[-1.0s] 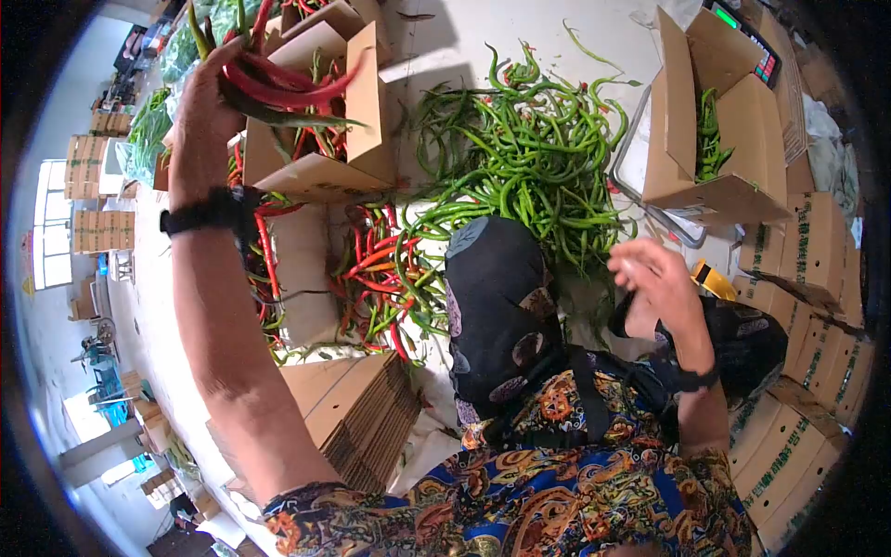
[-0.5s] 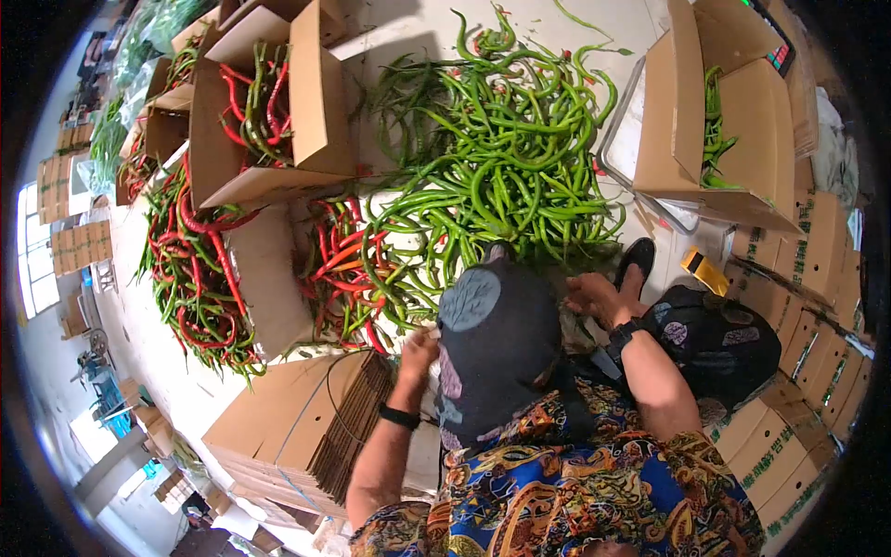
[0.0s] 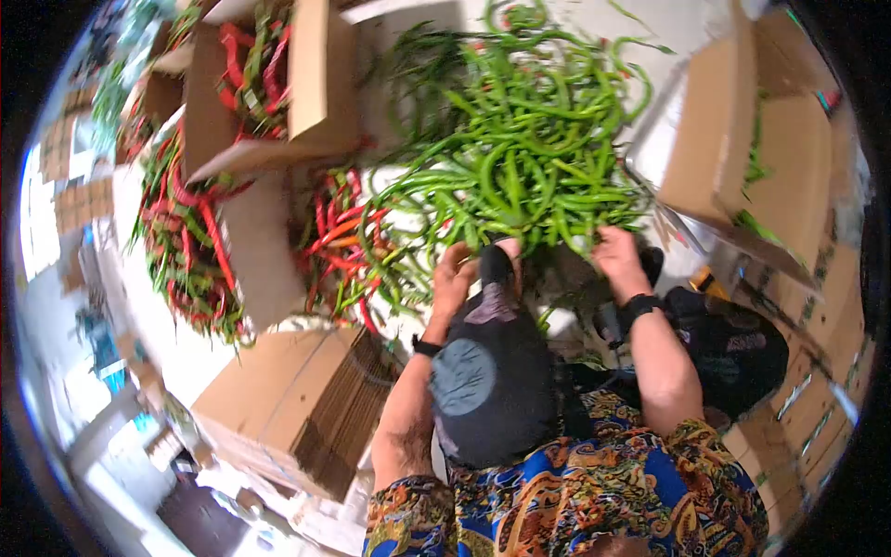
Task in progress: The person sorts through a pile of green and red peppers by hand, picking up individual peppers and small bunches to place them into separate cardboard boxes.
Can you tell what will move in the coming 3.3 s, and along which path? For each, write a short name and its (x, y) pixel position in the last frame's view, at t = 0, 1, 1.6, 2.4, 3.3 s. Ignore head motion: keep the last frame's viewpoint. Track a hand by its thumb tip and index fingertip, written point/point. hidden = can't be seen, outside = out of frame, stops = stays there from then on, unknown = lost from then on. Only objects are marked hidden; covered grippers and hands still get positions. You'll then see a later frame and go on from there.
long curved olive-green pepper: (366, 248) (337, 261) (339, 258) (339, 258) hidden
left hand: (469, 266)/(462, 248) (374, 282)/(359, 276) (466, 252)/(458, 247) (439, 233)/(431, 222) (445, 236)/(441, 237)
right hand: (599, 231)/(594, 226) (603, 271)/(577, 276) (571, 265)/(556, 272) (552, 280)/(546, 283) (558, 263)/(553, 271)

